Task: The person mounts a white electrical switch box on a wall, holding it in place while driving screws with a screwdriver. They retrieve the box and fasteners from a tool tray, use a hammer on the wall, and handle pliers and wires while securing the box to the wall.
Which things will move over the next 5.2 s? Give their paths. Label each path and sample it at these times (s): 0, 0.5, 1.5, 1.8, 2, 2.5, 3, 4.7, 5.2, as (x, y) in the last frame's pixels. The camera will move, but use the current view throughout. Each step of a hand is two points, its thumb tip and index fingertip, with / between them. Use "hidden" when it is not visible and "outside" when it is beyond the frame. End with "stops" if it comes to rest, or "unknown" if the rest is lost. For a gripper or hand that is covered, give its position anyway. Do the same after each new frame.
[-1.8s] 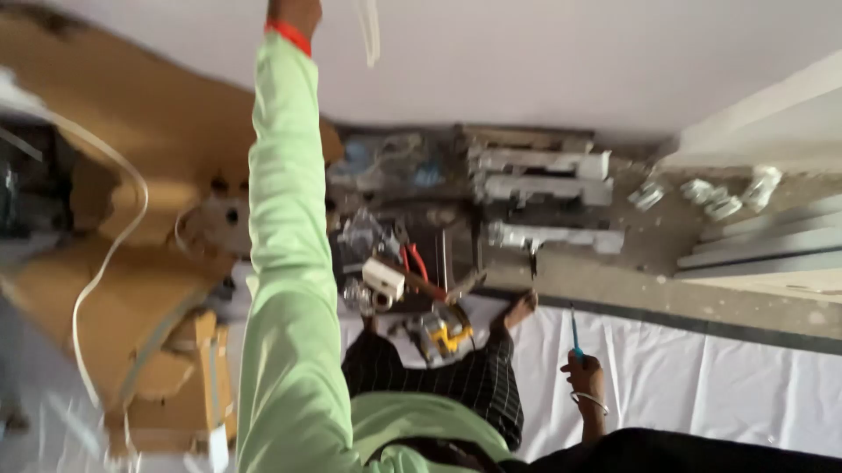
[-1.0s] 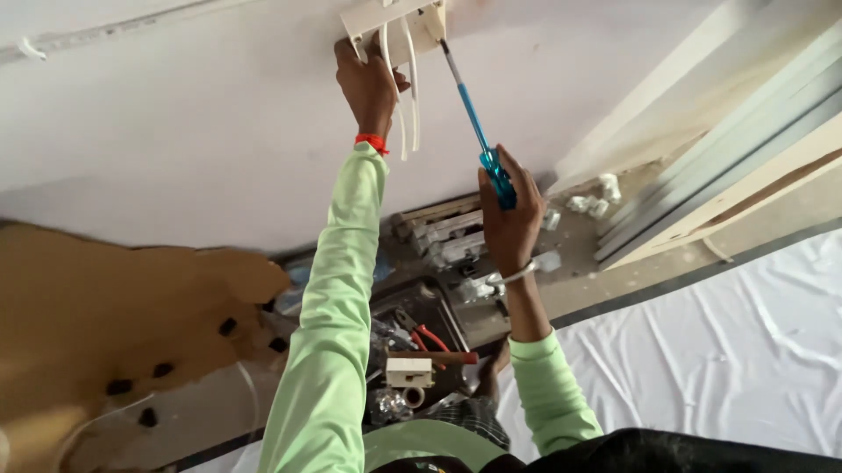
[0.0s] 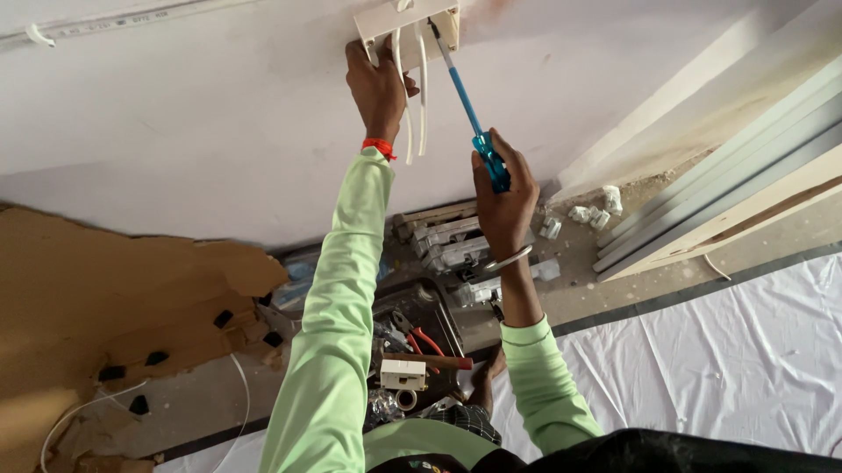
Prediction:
blue screwdriver: (474, 122) (475, 120) (467, 119) (467, 116) (469, 109) (462, 127) (464, 117) (464, 98) (458, 104)
left hand: (386, 42)/(382, 48) (387, 40)/(383, 49) (389, 37)/(383, 46) (389, 34)/(382, 45) (396, 35)/(385, 48) (439, 65)/(461, 66) (447, 63)/(463, 57) (444, 52)/(456, 41) (448, 52)/(455, 42)
right hand: (476, 157)/(491, 132) (478, 155)/(492, 131) (465, 154)/(471, 147) (473, 146)/(470, 148) (489, 137)/(468, 142) (481, 133)/(454, 140) (465, 143)/(473, 147) (476, 106)/(458, 136) (459, 111)/(460, 131)

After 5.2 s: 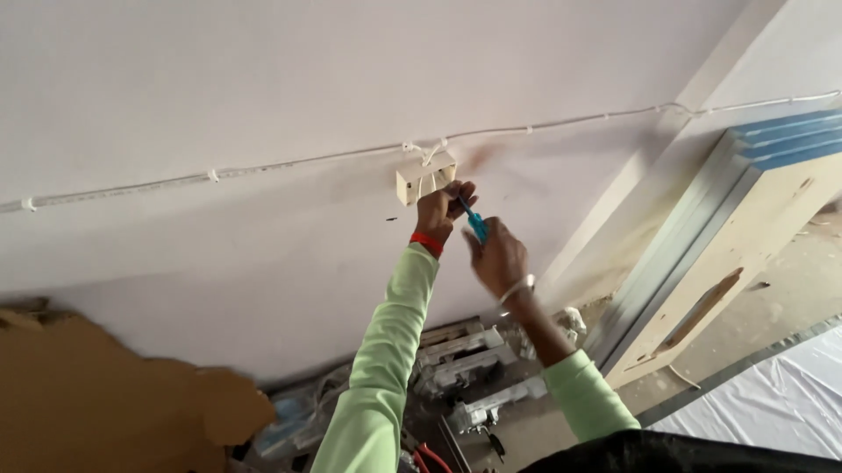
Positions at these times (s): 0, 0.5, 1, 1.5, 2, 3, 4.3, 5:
blue screwdriver: (472, 217) (475, 214) (478, 208) (471, 210) (455, 237) (444, 227) (450, 219) (480, 224)
white electrical switch box: (426, 177) (426, 177) (426, 177) (426, 177) (435, 177) (436, 175) (411, 166) (412, 164)
left hand: (455, 190)/(459, 184) (456, 183)/(461, 178) (456, 179)/(462, 171) (452, 180)/(461, 182) (421, 201)/(409, 182) (423, 204)/(422, 185) (407, 194)/(404, 164) (402, 194)/(401, 168)
right hand: (474, 220)/(473, 234) (474, 220)/(483, 225) (487, 208)/(479, 228) (480, 212)/(467, 229) (464, 254)/(471, 253) (452, 247)/(458, 240) (451, 240)/(463, 236) (481, 246)/(495, 238)

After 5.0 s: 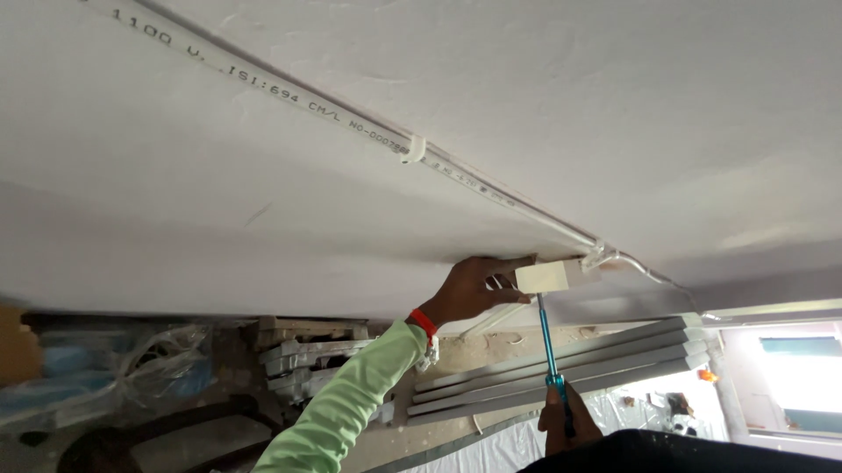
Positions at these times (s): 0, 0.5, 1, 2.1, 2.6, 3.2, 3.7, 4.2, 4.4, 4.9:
blue screwdriver: (551, 361) hidden hidden (537, 360) (522, 341) (534, 354) (519, 351) (518, 331) (535, 346) (520, 336)
left hand: (523, 299)/(532, 262) (519, 296)/(529, 255) (527, 305)/(518, 289) (533, 296)/(541, 297) (513, 287)/(524, 287) (504, 278)/(512, 278) (493, 275)/(503, 272) (486, 262)/(493, 262) (491, 264)/(499, 261) (494, 273)/(504, 263)

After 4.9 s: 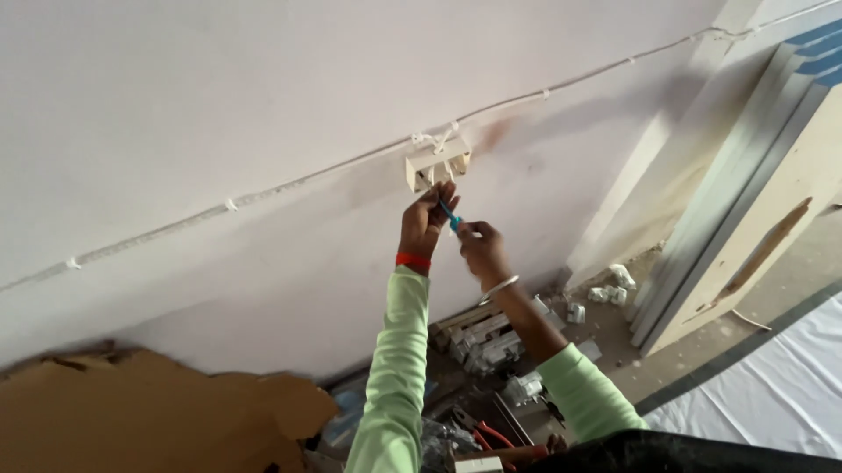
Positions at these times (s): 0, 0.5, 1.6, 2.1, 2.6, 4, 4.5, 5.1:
blue screwdriver: (453, 218) (447, 218) (442, 216) (443, 215) (447, 209) (507, 211) (489, 226) (482, 217)
left hand: (431, 194)/(439, 181) (432, 186)/(438, 179) (424, 190)/(430, 183) (425, 186)/(429, 180) (425, 182)/(433, 179) (432, 198)/(420, 160) (436, 187)/(432, 161) (433, 185)/(430, 168)
right hand: (459, 223)/(464, 227) (452, 223)/(444, 241) (449, 225)/(451, 230) (450, 219)/(445, 231) (458, 206)/(446, 221) (511, 237)/(515, 227) (493, 248)/(504, 228) (490, 241)/(500, 218)

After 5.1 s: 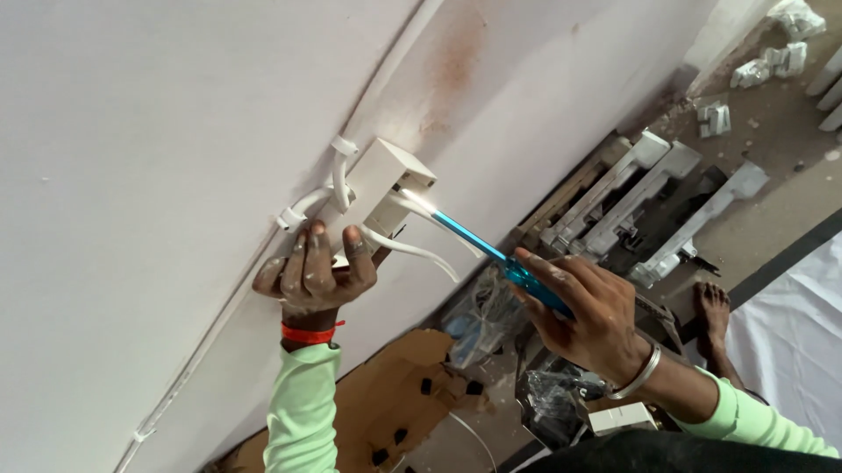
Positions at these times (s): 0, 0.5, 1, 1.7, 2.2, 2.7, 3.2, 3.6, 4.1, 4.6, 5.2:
blue screwdriver: (489, 251) (483, 252) (486, 259) (488, 254) (457, 268) (461, 281) (466, 247) (464, 251) (456, 252) (438, 242) (451, 245)
white electrical switch box: (375, 200) (368, 200) (371, 196) (364, 199) (337, 203) (343, 201) (329, 197) (336, 186) (329, 178) (320, 162) (328, 179)
left hand: (380, 230)/(348, 230) (377, 224)/(344, 227) (381, 222)/(347, 222) (342, 220)/(345, 219) (330, 233)/(313, 225) (354, 236)/(320, 218) (337, 229)/(305, 215) (343, 221)/(306, 202) (340, 231)/(299, 204) (337, 216)/(297, 188) (340, 223)/(304, 201)
right hand: (517, 289)/(523, 251) (517, 296)/(523, 256) (520, 306)/(524, 262) (521, 299)/(522, 278) (496, 330)/(481, 318) (505, 308)/(484, 307) (495, 262)/(493, 277) (492, 273)/(493, 284) (489, 271)/(481, 290) (474, 255)/(473, 285) (471, 253)/(482, 278)

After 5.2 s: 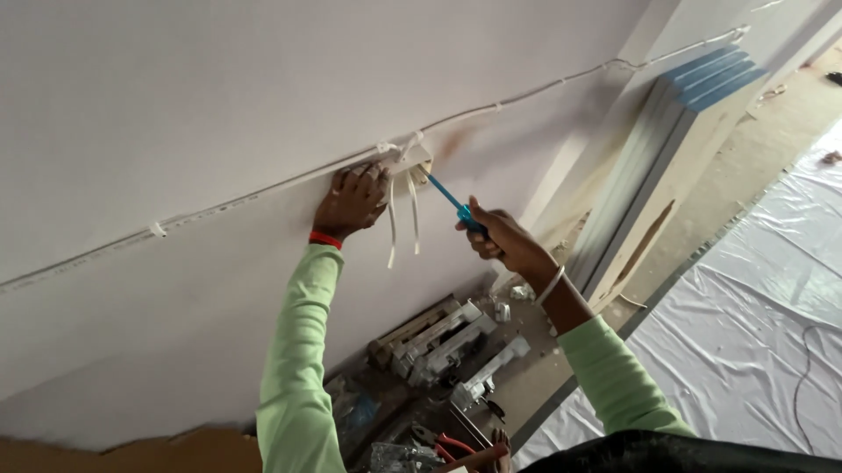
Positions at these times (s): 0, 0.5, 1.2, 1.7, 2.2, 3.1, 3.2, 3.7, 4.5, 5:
left hand: (385, 196)/(385, 170) (386, 195)/(385, 175) (388, 195)/(392, 176) (387, 195)/(390, 176) (388, 194)/(392, 177) (386, 195)/(391, 178) (387, 192)/(391, 176) (386, 194)/(392, 175) (388, 192)/(393, 174) (389, 203)/(392, 186)
right hand: (468, 206)/(463, 230) (463, 210)/(463, 232) (454, 228)/(474, 214) (458, 227)/(471, 219) (472, 213)/(469, 230) (462, 220)/(474, 218) (466, 217)/(472, 225) (461, 216)/(472, 206) (466, 222)/(472, 229) (460, 230)/(472, 223)

